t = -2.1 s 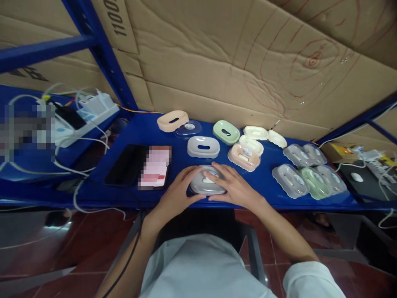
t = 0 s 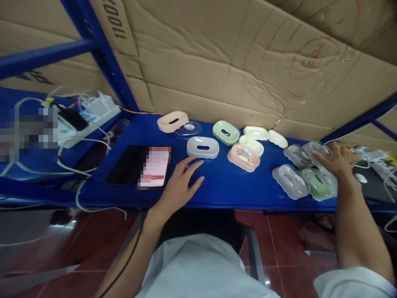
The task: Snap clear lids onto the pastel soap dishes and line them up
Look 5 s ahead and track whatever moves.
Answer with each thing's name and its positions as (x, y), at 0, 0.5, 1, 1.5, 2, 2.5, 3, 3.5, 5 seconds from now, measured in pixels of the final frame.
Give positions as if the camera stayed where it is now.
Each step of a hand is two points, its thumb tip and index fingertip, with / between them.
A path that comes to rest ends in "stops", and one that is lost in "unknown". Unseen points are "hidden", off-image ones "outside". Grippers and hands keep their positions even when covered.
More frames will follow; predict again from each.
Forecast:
gray soap dish: (203, 147) (202, 168) (199, 171) (197, 166) (198, 162) (205, 162) (203, 165) (201, 168) (206, 172)
green soap dish: (226, 132) (226, 132) (226, 132) (226, 132) (226, 132) (226, 132) (222, 131) (211, 153) (206, 148)
cream soap tray: (252, 146) (252, 146) (249, 144) (251, 141) (211, 172) (208, 173) hidden hidden hidden
left hand: (200, 177)/(203, 161) (197, 180)/(199, 173) (196, 184)/(200, 178) (192, 181)/(194, 173) (199, 177)/(201, 170) (201, 175)/(206, 166) (199, 177)/(203, 170) (196, 177)/(198, 162) (202, 184)/(201, 179)
right hand: (313, 148)/(333, 141) (240, 170)/(237, 155) (256, 151)/(253, 146) (256, 142)/(257, 141) (215, 162)/(213, 165) (215, 161)/(208, 156) (218, 154)/(215, 142) (219, 162)/(212, 155) (225, 140)/(223, 126)

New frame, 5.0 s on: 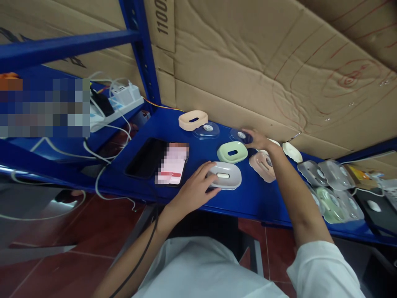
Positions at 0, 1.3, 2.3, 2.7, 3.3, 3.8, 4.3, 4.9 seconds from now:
gray soap dish: (224, 175) (226, 186) (251, 151) (242, 134) stops
green soap dish: (233, 152) (233, 152) (233, 152) (233, 152) (216, 158) (219, 174) stops
clear lid with sticker: (241, 136) (227, 182) (252, 147) (241, 131) stops
clear lid with sticker: (207, 131) (207, 131) (207, 131) (207, 131) (207, 131) (207, 131) (208, 133) (229, 152)
left hand: (219, 187)/(219, 182) (221, 195)/(225, 170) (223, 193)/(225, 164) (219, 191)/(224, 174) (217, 184)/(224, 168) (218, 187)/(220, 181) (217, 188)/(220, 186) (217, 187)/(221, 177)
right hand: (241, 146)/(241, 131) (233, 202)/(229, 185) (251, 167)/(255, 147) (241, 141)/(241, 128) (226, 172)/(217, 163) (230, 167)/(222, 164) (211, 145)/(208, 132) (231, 162)/(230, 150)

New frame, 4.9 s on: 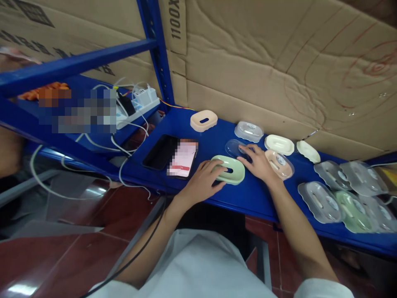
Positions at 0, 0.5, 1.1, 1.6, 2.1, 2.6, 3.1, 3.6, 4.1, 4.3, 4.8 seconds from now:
green soap dish: (228, 170) (228, 170) (228, 168) (236, 170) (235, 172) (227, 166) (229, 166) (227, 167) (228, 166) (225, 155) (231, 169)
cream soap tray: (279, 145) (279, 145) (279, 145) (279, 145) (279, 145) (279, 145) (279, 145) (274, 145) (276, 142) (278, 137) (235, 184)
clear lid with sticker: (238, 149) (229, 162) (229, 161) (234, 161) (244, 161) (229, 161) (241, 149) (244, 147) stops
left hand: (224, 182)/(228, 172) (224, 182)/(225, 155) (224, 180)/(227, 159) (224, 179)/(230, 163) (224, 179)/(227, 173) (223, 175)/(224, 159) (224, 180)/(230, 172) (225, 179)/(227, 175) (224, 177)/(227, 172) (219, 170)/(222, 163) (227, 182)/(230, 174)
right hand: (239, 159)/(239, 147) (240, 162)/(231, 155) (236, 165)/(228, 153) (236, 167)/(235, 148) (242, 167)/(236, 150) (238, 174)/(230, 159) (248, 147)/(248, 137) (266, 138)/(259, 130) (277, 146)/(282, 132) (268, 156)/(274, 134) (237, 188)/(245, 163)

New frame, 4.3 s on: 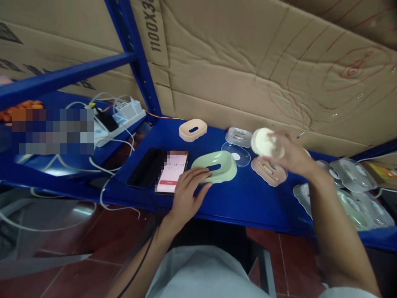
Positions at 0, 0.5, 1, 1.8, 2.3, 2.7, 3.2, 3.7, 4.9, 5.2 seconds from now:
green soap dish: (215, 167) (221, 184) (223, 187) (219, 187) (217, 188) (218, 189) (234, 199) (233, 192) (208, 186) (205, 184)
cream soap tray: (267, 143) (227, 197) hidden hidden hidden hidden hidden hidden hidden hidden
clear lid with sticker: (236, 155) (236, 155) (235, 156) (224, 180) (223, 181) (223, 180) (230, 185) (229, 181) (221, 175) (220, 175)
left hand: (209, 183)/(212, 176) (220, 194)/(222, 186) (221, 198)/(220, 192) (220, 198)/(223, 174) (219, 197)/(221, 176) (219, 196)/(219, 174) (220, 197)/(223, 174) (218, 194)/(221, 171) (216, 190)/(218, 169) (214, 189)/(216, 169)
right hand: (259, 162)/(263, 139) (231, 200)/(236, 173) (239, 174)/(234, 164) (240, 176)/(234, 164) (226, 201)/(220, 185) (226, 201)/(222, 183) (236, 197)/(235, 181) (231, 200)/(229, 182) (230, 194)/(227, 176) (228, 193)/(228, 173)

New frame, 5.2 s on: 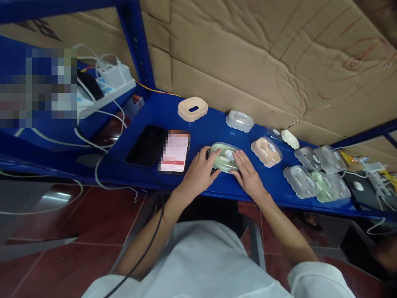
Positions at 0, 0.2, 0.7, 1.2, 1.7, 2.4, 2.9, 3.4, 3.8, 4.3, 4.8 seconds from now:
green soap dish: (225, 158) (226, 156) (229, 156) (228, 155) (220, 127) (240, 124) (240, 124) (225, 126) (234, 126) (240, 130) (232, 132)
peach soap dish: (193, 108) (193, 108) (193, 108) (193, 108) (193, 108) (212, 137) (231, 167) (232, 166) (230, 164) stops
clear lid with sticker: (226, 156) (228, 155) (228, 155) (228, 153) (221, 126) (218, 116) (213, 126) (221, 123) (233, 126) (236, 129) (230, 130)
left hand: (218, 169)/(221, 150) (218, 168)/(222, 148) (218, 166)/(222, 148) (217, 165)/(221, 150) (217, 162)/(219, 144) (213, 159)/(216, 143) (217, 173)/(223, 170) (228, 188)/(226, 169) (228, 182)/(226, 168) (228, 180)/(225, 168) (226, 177)/(225, 168)
right hand: (232, 172)/(234, 153) (233, 172)/(236, 154) (234, 171)/(234, 153) (233, 171)/(231, 156) (219, 135)/(215, 121) (221, 152)/(211, 146) (207, 131)/(211, 115) (224, 131)/(227, 123) (233, 134)/(233, 121) (235, 140)/(234, 126) (231, 140)/(229, 126)

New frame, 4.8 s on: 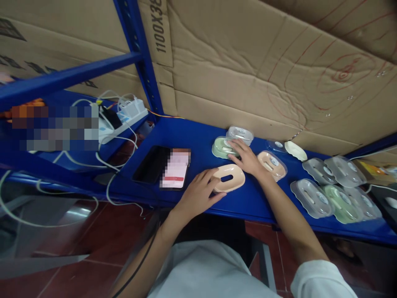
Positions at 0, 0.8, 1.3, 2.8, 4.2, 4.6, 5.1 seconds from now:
green soap dish: (226, 148) (210, 134) stops
peach soap dish: (228, 178) (225, 173) (226, 179) (218, 162) (225, 175) stops
peach soap dish with clear lid: (272, 166) (269, 163) (249, 158) stops
cream soap tray: (296, 151) (296, 151) (296, 151) (227, 176) hidden hidden hidden
clear lid with sticker: (226, 146) (210, 131) stops
clear lid with sticker: (277, 146) (277, 146) (277, 146) (277, 146) (267, 150) (270, 149) (228, 172)
left hand: (224, 193)/(223, 183) (216, 186)/(220, 181) (219, 189)/(221, 184) (212, 175)/(213, 168) (220, 186)/(219, 183) (219, 185)/(219, 166) (221, 186)/(220, 165)
right hand: (230, 155)/(228, 142) (263, 172)/(265, 157) (272, 152)/(271, 144) (214, 193)/(210, 184) (260, 151)/(265, 145) (265, 152)/(264, 144) (228, 186)/(224, 172)

